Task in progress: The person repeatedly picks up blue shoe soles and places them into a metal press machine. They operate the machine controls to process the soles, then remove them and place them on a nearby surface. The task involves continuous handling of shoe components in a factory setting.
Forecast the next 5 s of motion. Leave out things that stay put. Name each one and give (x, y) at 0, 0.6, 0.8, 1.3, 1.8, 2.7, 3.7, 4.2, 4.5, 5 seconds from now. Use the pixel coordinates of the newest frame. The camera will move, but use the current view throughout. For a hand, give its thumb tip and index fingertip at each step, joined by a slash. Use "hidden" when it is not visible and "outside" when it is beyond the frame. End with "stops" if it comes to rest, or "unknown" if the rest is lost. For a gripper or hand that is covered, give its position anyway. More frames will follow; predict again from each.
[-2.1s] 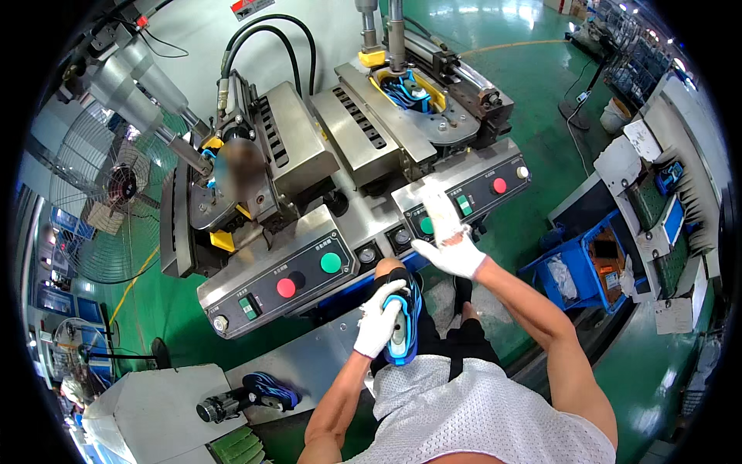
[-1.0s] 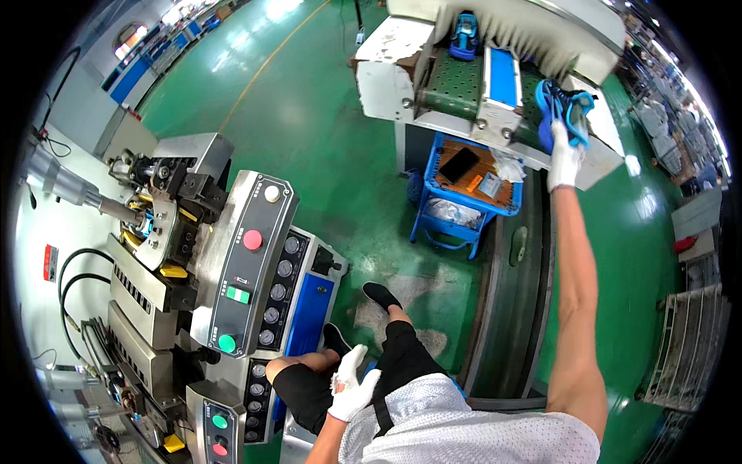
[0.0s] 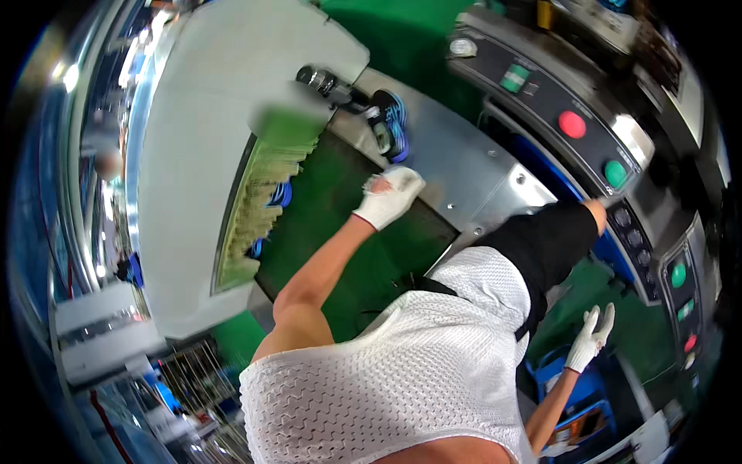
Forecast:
black and blue sneaker: outside outside outside outside (604, 11) (449, 134) (443, 155) (487, 172) (599, 294) outside
black and blue sneaker: (278, 194) (282, 187) (325, 205) (485, 217) (628, 267) (664, 80) outside stops
left hand: (415, 184)/(411, 181) (293, 183)/(279, 183) (333, 210)/(313, 203) (444, 190)/(468, 169) (619, 15)/outside (432, 153)/(422, 124) (452, 184)/(443, 156) (482, 171)/(482, 158) (598, 294)/(607, 287) (576, 398)/(598, 412)
right hand: (597, 311)/(612, 305) (625, 323)/(638, 315) (620, 302)/(635, 292) (520, 246)/(506, 209) (596, 333)/(613, 277) (669, 122)/(666, 112) (565, 13)/(596, 1) (538, 237)/(581, 192) (531, 301)/(592, 291) outside

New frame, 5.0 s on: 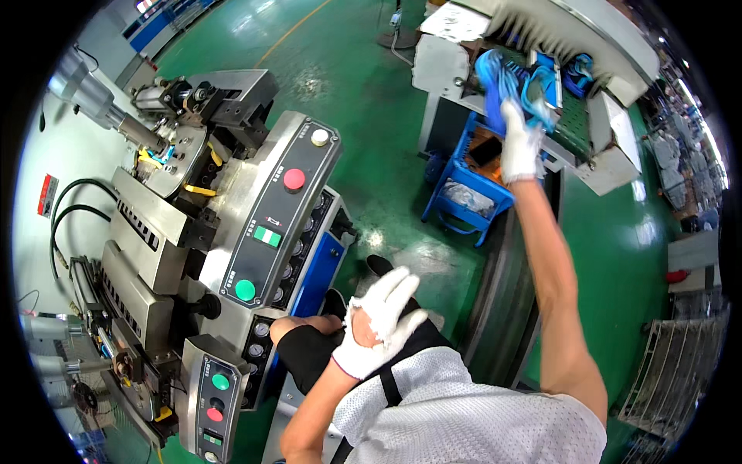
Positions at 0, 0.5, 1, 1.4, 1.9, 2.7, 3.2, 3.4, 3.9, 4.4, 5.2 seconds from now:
black and blue sneaker: (160, 153) (160, 153) (160, 153) (160, 153) (160, 153) (160, 153) (160, 153) (183, 174) (168, 164) (281, 375) (299, 384)
black and blue sneaker: (516, 93) hidden hidden hidden hidden hidden (506, 38) stops
black and blue sneaker: outside outside outside outside outside outside (333, 307) (366, 280) (380, 256) (176, 159) (177, 178)
left hand: (415, 316)/(413, 281) (314, 409)/(304, 407) (298, 463)/outside outside outside (306, 456)/(300, 456) (185, 235)/(148, 218) (172, 175)/(153, 174) (145, 155)/(136, 149) (300, 386)/(294, 367) (323, 390)/(319, 372)

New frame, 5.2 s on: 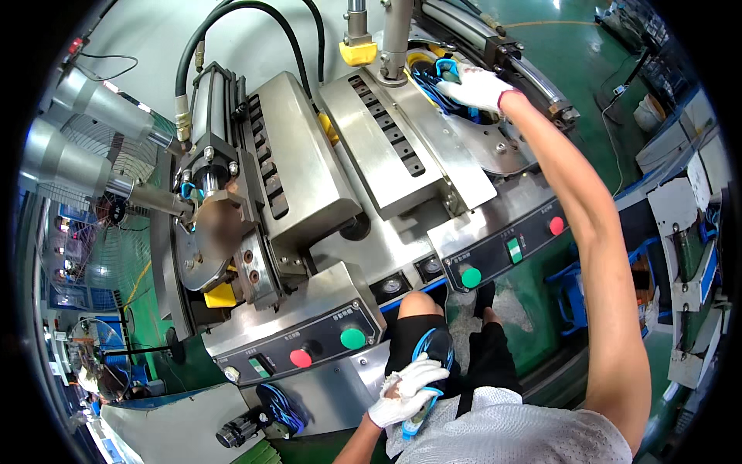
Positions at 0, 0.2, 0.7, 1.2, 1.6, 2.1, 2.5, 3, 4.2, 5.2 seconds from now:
black and blue sneaker: (424, 377) (425, 385) (460, 386) (666, 380) hidden hidden hidden hidden hidden hidden
black and blue sneaker: (188, 191) (188, 191) (188, 191) (188, 191) (188, 191) (188, 191) (188, 191) (188, 191) (223, 226) (275, 427)
black and blue sneaker: (446, 87) (444, 39) stops
black and blue sneaker: hidden hidden hidden hidden hidden outside outside outside (405, 347) (345, 292)
left hand: (434, 393)/(445, 375) (436, 393)/(446, 373) (460, 358)/(469, 339) (620, 431)/(656, 419) (527, 397)/(525, 390) (369, 407)/(369, 407) outside/(301, 463) outside (236, 231)/(205, 210) (294, 426)/(273, 420)
right hand: (443, 91)/(458, 83) (447, 227)/(459, 167) (496, 388)/(529, 329) (645, 388)/(660, 382) (707, 300)/(708, 306) (603, 308)/(613, 298) (526, 303)/(529, 278) (552, 264)/(550, 245) (451, 374)/(424, 329) (387, 323)/(390, 311)

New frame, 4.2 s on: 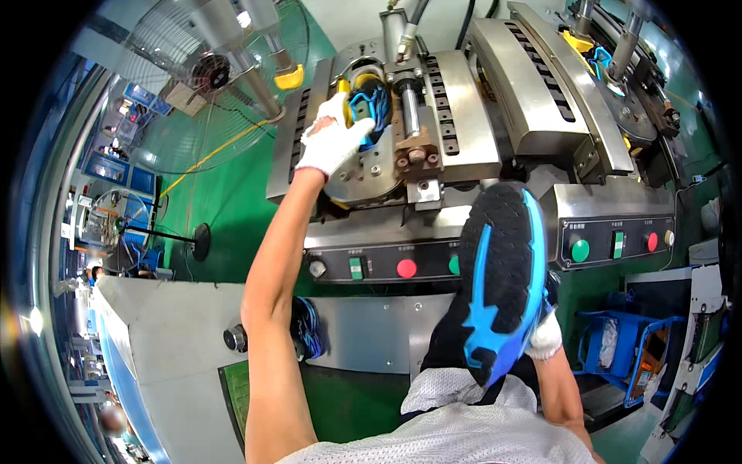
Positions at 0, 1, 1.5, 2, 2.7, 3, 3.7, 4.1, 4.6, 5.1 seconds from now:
black and blue sneaker: (368, 113) (325, 330) (333, 334) (342, 332) (455, 355) (599, 391) hidden hidden hidden hidden
black and blue sneaker: (506, 284) (472, 213) (384, 106) (362, 106) stops
left hand: (373, 125)/(343, 97) (325, 343)/(306, 329) (356, 353)/(343, 339) (358, 347)/(339, 332) (448, 337)/(446, 331) (590, 385)/(595, 377) (533, 373)/(545, 355) (447, 352)/(445, 343) (318, 437)/(305, 436) (284, 461)/outside
right hand: (531, 327)/(518, 279) (500, 255)/(504, 247) (375, 97)/(389, 88) (330, 132)/(354, 103) (460, 397)/(479, 339) (535, 409)/(587, 371) unknown

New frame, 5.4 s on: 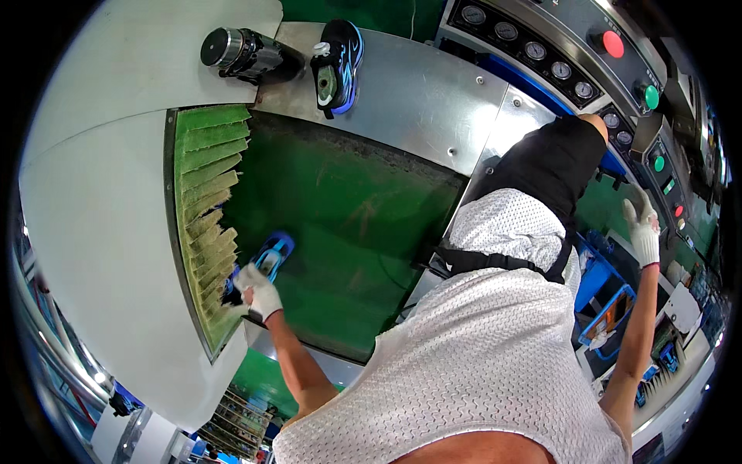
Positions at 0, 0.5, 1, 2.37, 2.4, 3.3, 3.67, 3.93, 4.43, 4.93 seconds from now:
black and blue sneaker: hidden hidden hidden (654, 195) (637, 188) (578, 167) (598, 186) (644, 274) (621, 394) hidden
black and blue sneaker: (264, 262) (379, 174) (684, 223) hidden hidden hidden hidden hidden hidden hidden
left hand: (254, 263)/(252, 266) (351, 164)/(343, 161) (666, 248)/(680, 237) (665, 193)/(672, 194) (646, 188)/(656, 191) (583, 183)/(605, 187) (613, 183)/(626, 192) (660, 291)/(665, 296) (610, 334)/(619, 337) (583, 220)/(584, 213)
right hand: (628, 204)/(633, 186) (509, 200)/(515, 149) (621, 232)/(634, 212) (721, 202)/(715, 204) unknown

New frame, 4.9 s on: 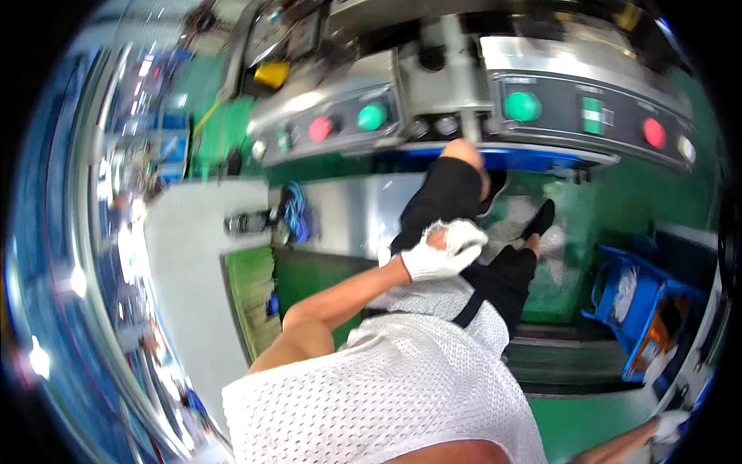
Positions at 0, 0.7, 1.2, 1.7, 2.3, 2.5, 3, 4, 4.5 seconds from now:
black and blue sneaker: outside outside outside outside outside (326, 17) (227, 72) (306, 210) (312, 214)
black and blue sneaker: hidden hidden (289, 302) (338, 255) (438, 144) (470, 174) (490, 155) (346, 11) (282, 27)
left hand: (475, 251)/(479, 242) (269, 281)/(266, 276) (287, 292)/(281, 296) (330, 284)/(335, 250) (317, 18)/(294, 8) (339, 6)/(316, 2) (238, 80)/(222, 69) (335, 236)/(328, 227) (337, 230)/(327, 211)

